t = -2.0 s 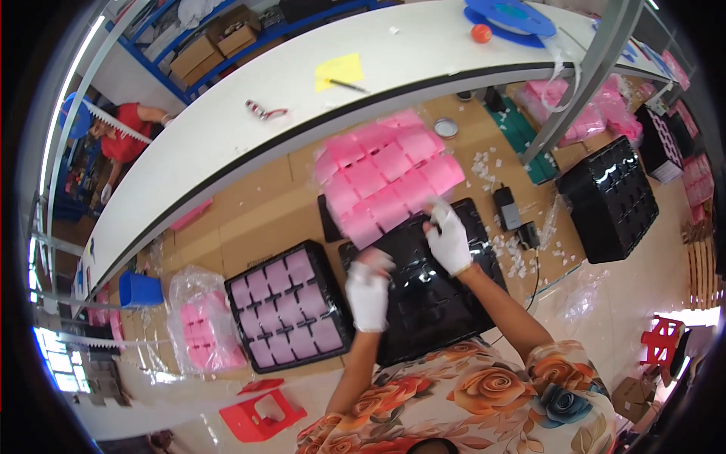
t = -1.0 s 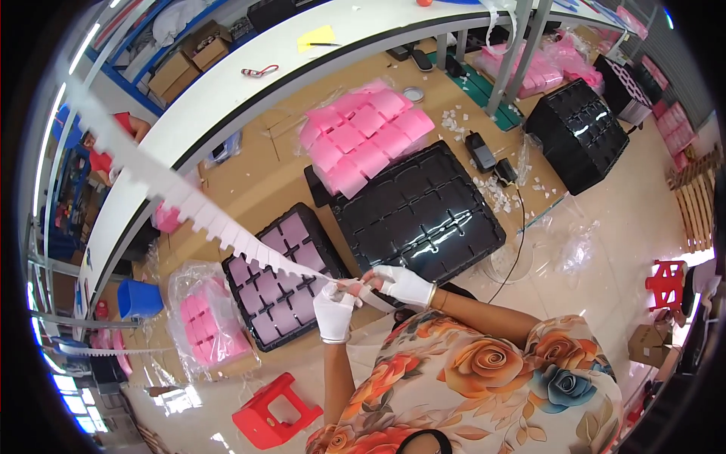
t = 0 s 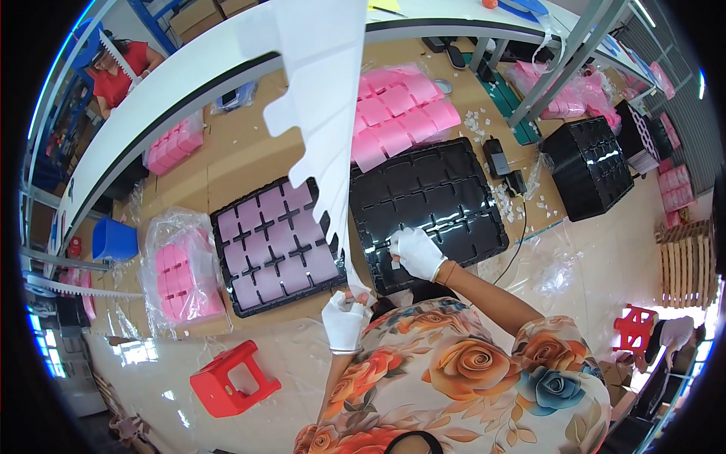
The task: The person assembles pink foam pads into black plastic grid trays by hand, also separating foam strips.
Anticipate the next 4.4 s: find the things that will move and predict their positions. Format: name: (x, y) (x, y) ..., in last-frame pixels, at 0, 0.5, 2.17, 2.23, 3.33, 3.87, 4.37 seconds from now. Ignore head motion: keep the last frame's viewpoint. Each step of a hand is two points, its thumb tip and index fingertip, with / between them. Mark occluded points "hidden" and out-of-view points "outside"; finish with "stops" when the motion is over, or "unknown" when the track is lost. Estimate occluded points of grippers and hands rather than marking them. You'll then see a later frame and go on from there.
long white notched adhesive strip: (323, 136) (291, 127) (214, 153) (231, 134) (197, 226) (244, 154) (225, 181)
left hand: (365, 294)/(360, 296) (366, 288)/(363, 287) (377, 280)/(372, 273) (374, 273)/(372, 271) (364, 286)/(361, 284) (368, 283)/(364, 279) (380, 275)/(376, 274)
right hand: (401, 255)/(404, 257) (398, 259)/(401, 259) (402, 280)/(402, 278) (409, 277)/(410, 275) (484, 231)/(484, 231) (487, 235)/(488, 235) (425, 273)/(418, 264)

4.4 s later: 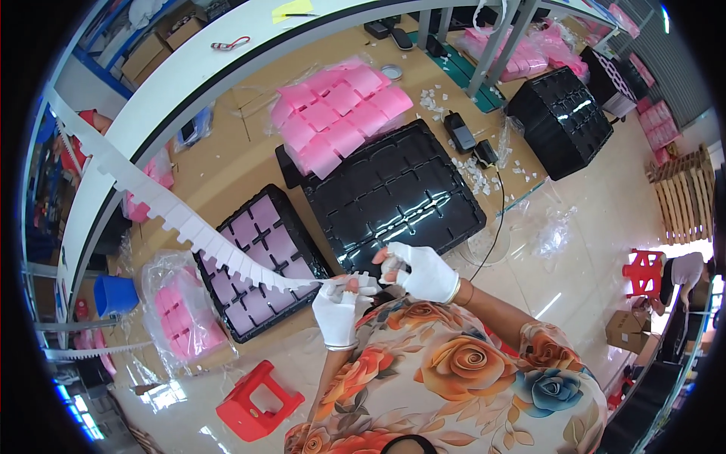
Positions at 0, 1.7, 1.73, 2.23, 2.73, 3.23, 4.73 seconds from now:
long white notched adhesive strip: (187, 224) (200, 329) (199, 334) (174, 266) (167, 221) (163, 222) (203, 170)
left hand: (353, 281)/(351, 280) (353, 270)/(349, 270) (352, 270)/(348, 270) (347, 270)/(342, 266) (358, 262)/(358, 260) (350, 268)/(350, 266) (319, 289)/(315, 291)
right hand: (395, 271)/(387, 264) (412, 151)/(415, 149) (411, 150)/(414, 148) (423, 153)/(423, 154) (377, 249)/(374, 246) (367, 260)/(361, 254) (345, 182)/(344, 183)

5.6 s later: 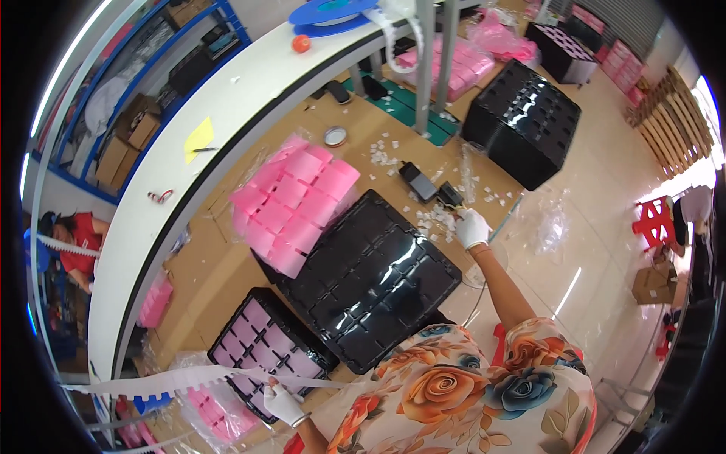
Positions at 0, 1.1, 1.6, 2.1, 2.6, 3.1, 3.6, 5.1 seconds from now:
pink slotted foam sheet: (293, 204) (306, 218) (325, 241) (327, 235) (315, 231) (339, 226) (355, 276) (353, 276)
long white notched adhesive strip: (193, 376) (164, 360) (152, 382) stops
left hand: (271, 378)/(282, 387) (314, 348)/(306, 346) (288, 298)/(281, 302) (299, 267)/(289, 267) (300, 271)/(300, 273) (316, 281)/(308, 283) (338, 339)/(335, 338) (259, 237)/(258, 239)
right hand: (460, 217)/(457, 216) (354, 197)/(358, 201) (383, 222)/(384, 223) (375, 219)/(375, 222) (347, 211)/(346, 212) (401, 221)/(399, 224) (424, 251)/(424, 253) (426, 265)/(422, 250)

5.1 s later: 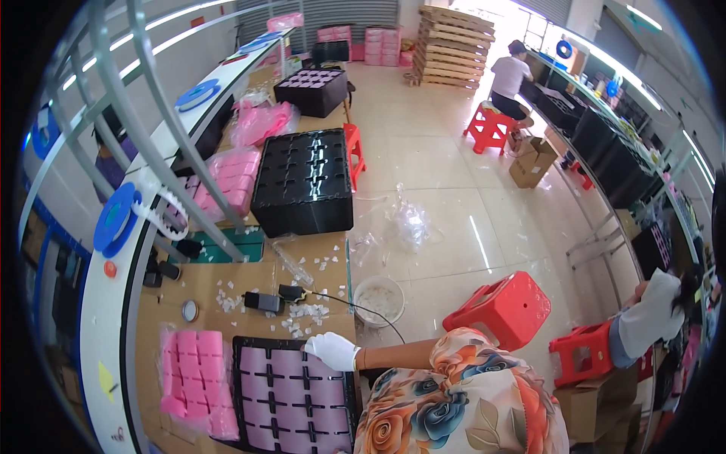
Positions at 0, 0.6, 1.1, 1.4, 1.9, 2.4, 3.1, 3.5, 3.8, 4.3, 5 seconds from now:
left hand: (213, 423)/(214, 425) outside (277, 423)/(273, 416) (265, 414)/(261, 406) (260, 431)/(259, 429) (268, 432)/(255, 431) (284, 415)/(287, 405) (296, 427)/(292, 420) (292, 438)/(282, 436) (311, 423)/(304, 417) (331, 437)/(324, 431)
right hand: (321, 354)/(308, 347) (324, 396)/(309, 393) (285, 397)/(273, 396) (260, 373)/(255, 374) (255, 345)/(249, 343) (264, 367)/(249, 358) (287, 388)/(278, 387) (289, 355)/(280, 354) (288, 344)/(278, 338) (311, 388)/(298, 390) (333, 356)/(324, 356)

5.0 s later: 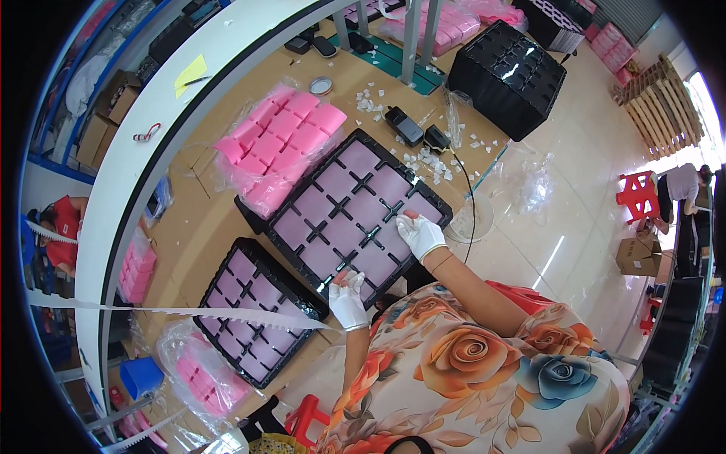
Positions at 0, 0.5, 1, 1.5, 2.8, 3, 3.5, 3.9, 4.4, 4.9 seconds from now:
left hand: (345, 281)/(345, 271) (342, 298)/(337, 285) (335, 263)/(315, 246) (356, 291)/(319, 267) (409, 249)/(416, 225) (412, 241)/(416, 220) (411, 236)/(418, 220) (412, 247)/(419, 232) (348, 310)/(341, 304) (356, 301)/(349, 306)
right hand: (415, 218)/(407, 211) (424, 204)/(416, 193) (397, 195)/(391, 194) (431, 222)/(423, 206) (429, 213)/(429, 207) (429, 216)/(429, 211) (440, 211)/(436, 197) (430, 206)/(423, 201) (369, 278)/(362, 275) (365, 286)/(361, 281)

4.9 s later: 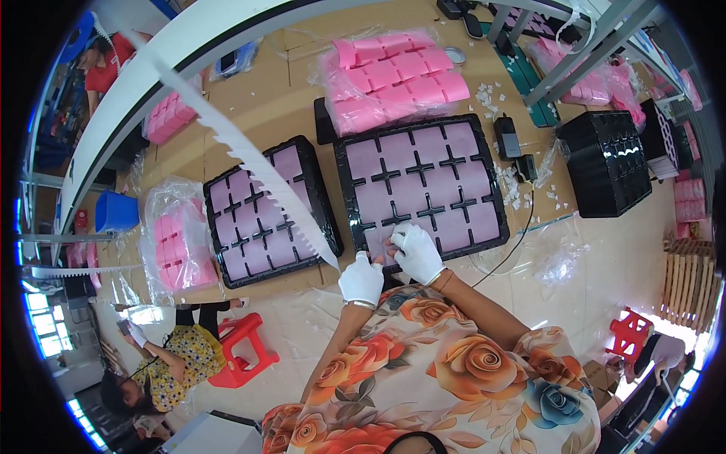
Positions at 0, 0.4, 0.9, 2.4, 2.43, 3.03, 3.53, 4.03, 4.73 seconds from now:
black plastic grid tray: (421, 193) (421, 193) (421, 193) (421, 193) (421, 193) (422, 192) (400, 181) (270, 215) (270, 210)
pink slotted foam sheet: (421, 193) (416, 191) (419, 190) (420, 193) (420, 193) (422, 192) (399, 181) (270, 215) (270, 210)
left hand: (377, 259)/(366, 260) (374, 264)/(362, 259) (376, 265)/(367, 265) (370, 255)/(366, 248) (373, 251)/(369, 245) (369, 219)/(349, 207) (335, 225)/(306, 213) (242, 266)/(229, 264) (240, 260)/(223, 254)
right hand: (395, 250)/(395, 244) (392, 251)/(393, 245) (395, 254)/(393, 249) (397, 264)/(383, 256) (401, 259)/(387, 250) (490, 195)/(506, 178) (495, 175)/(489, 166) (325, 202)/(326, 179) (326, 212)/(324, 183)

